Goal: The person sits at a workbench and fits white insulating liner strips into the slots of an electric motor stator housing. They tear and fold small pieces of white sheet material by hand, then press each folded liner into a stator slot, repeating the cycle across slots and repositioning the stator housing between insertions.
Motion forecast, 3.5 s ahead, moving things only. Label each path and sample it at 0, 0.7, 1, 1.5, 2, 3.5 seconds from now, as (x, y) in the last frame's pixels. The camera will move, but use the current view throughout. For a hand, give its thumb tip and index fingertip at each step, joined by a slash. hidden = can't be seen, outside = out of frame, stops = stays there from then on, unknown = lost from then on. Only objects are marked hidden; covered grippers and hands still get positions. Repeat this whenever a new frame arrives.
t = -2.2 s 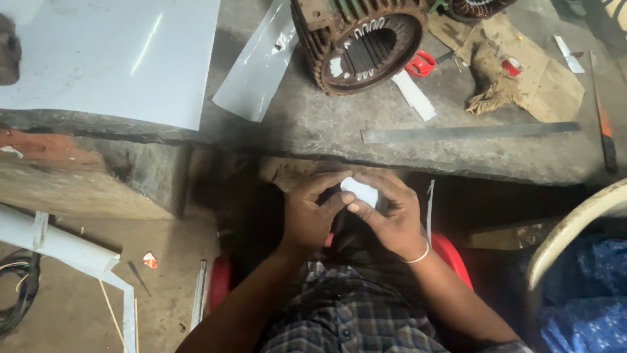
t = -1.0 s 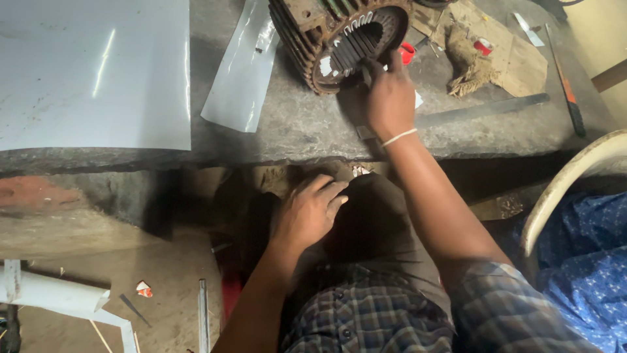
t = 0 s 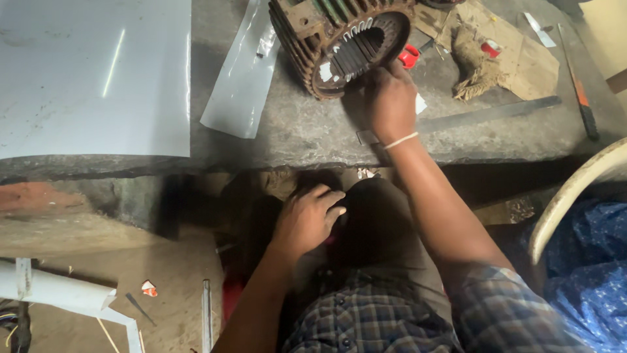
small white liner strip: (382, 74) (389, 74) (380, 71) (362, 73) hidden hidden
right hand: (369, 80)/(366, 74) (378, 67)/(385, 61) (370, 72)/(380, 72) (372, 71)/(380, 70) (370, 80)/(371, 70) (402, 77)/(391, 66)

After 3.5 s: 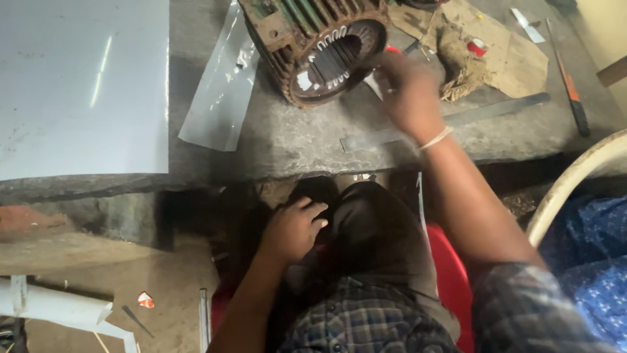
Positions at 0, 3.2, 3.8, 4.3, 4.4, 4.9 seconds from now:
green ribbed motor stator housing: (315, 47) (287, 24) (290, 20) (325, 10) (327, 11) (337, 3)
long translucent plastic sheet offcut: (221, 86) (221, 86) (200, 81) (173, 49) (156, 62) (127, 123)
right hand: (386, 81)/(374, 70) outside outside outside outside outside

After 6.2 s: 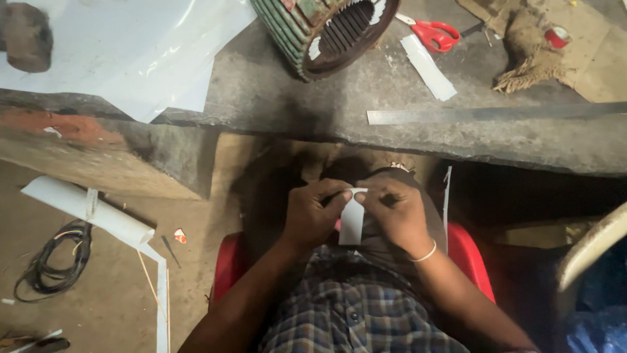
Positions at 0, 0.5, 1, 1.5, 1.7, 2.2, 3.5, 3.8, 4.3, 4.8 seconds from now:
small white liner strip: (352, 218) (359, 225) (360, 226) (360, 229) (360, 220) (352, 219) (354, 224) (359, 221) (369, 183) (362, 227)
left hand: (347, 193)/(350, 187) (350, 198)/(352, 190) (358, 202)/(358, 194) (358, 200)/(359, 196) (359, 202)/(358, 194) (357, 202)/(357, 200) (357, 209)/(358, 206) (361, 217)/(363, 214) (341, 189)/(340, 187) (357, 202)/(356, 193)
right hand: (358, 198)/(361, 186) (360, 201)/(359, 197) (368, 199)/(364, 196) (367, 200)/(365, 202) (368, 194)/(367, 196) (369, 199)/(366, 202) (374, 210)/(372, 211) (375, 204)/(372, 206) (384, 189)/(387, 179) (364, 205)/(364, 194)

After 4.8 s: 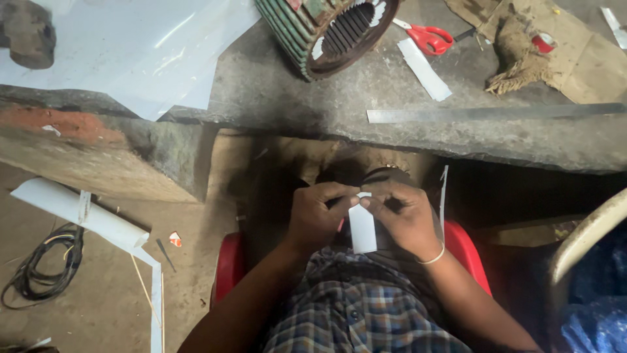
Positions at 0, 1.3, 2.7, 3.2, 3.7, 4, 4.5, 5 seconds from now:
small white liner strip: (362, 225) (359, 227) (354, 223) (355, 222) (325, 114) (332, 119) (344, 114) (348, 115)
left hand: (357, 199)/(357, 191) (360, 201)/(361, 199) (356, 202)/(360, 205) (357, 208)/(358, 209) (350, 136)/(351, 137) (362, 154)/(358, 131) (367, 146)/(374, 119) (364, 145)/(371, 121)
right hand: (364, 203)/(364, 192) (368, 202)/(365, 203) (369, 196)/(364, 199) (367, 197)/(362, 200) (384, 131)/(386, 103) (387, 130)/(386, 109) (384, 126)/(373, 110) (378, 108)/(373, 93)

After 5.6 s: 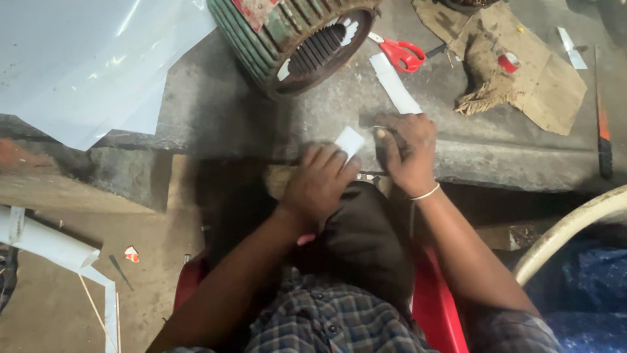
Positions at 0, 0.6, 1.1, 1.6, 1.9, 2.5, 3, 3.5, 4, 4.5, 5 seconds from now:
small white liner strip: (345, 145) (330, 142) (329, 141) (327, 143) (331, 194) (317, 194) (324, 89) (307, 80) (310, 84) (308, 82) (304, 77)
long steel ruler: (480, 140) (479, 139) (468, 134) (472, 142) stops
left hand: (347, 179)/(354, 162) (359, 180)/(358, 150) (342, 177)/(352, 152) (342, 178)/(344, 157) (331, 183)/(334, 179) (305, 198)/(303, 177) (292, 182)/(285, 151) (292, 186)/(293, 157) stops
right hand: (383, 133)/(380, 123) (370, 141)/(368, 130) (363, 135)/(358, 120) (366, 163)/(360, 147) (351, 175)/(348, 163) (311, 202)/(313, 173) (320, 91)/(333, 82) (318, 79)/(318, 78) (311, 96)/(319, 91) (306, 93)/(315, 94) (306, 87)/(312, 87)

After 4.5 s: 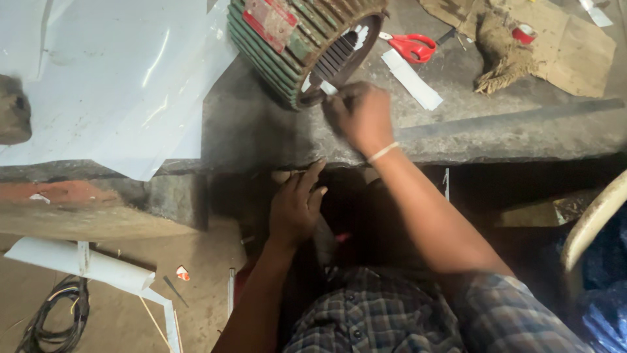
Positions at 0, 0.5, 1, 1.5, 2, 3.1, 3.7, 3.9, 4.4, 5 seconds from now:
green ribbed motor stator housing: (306, 47) (306, 47) (306, 47) (309, 25) (301, 43) (314, 54) stops
small white liner strip: hidden hidden hidden hidden hidden (404, 62) (357, 226) (363, 238) (374, 242) (370, 246)
left hand: (325, 189)/(322, 160) (325, 190)/(322, 161) (320, 188)/(316, 171) outside (223, 9)/(241, 16) (341, 199)/(326, 174) (352, 211)/(347, 198) (358, 212)/(357, 205) (364, 218)/(361, 209) (367, 223)/(366, 217)
right hand: (327, 99)/(335, 99) (325, 93)/(331, 92) (327, 93)/(345, 89) (323, 90)/(334, 86) (317, 96)/(331, 85) (411, 75)/(424, 76) (367, 219)/(365, 202) (367, 214)/(365, 204) (373, 218)/(371, 206) (375, 217)/(370, 215)

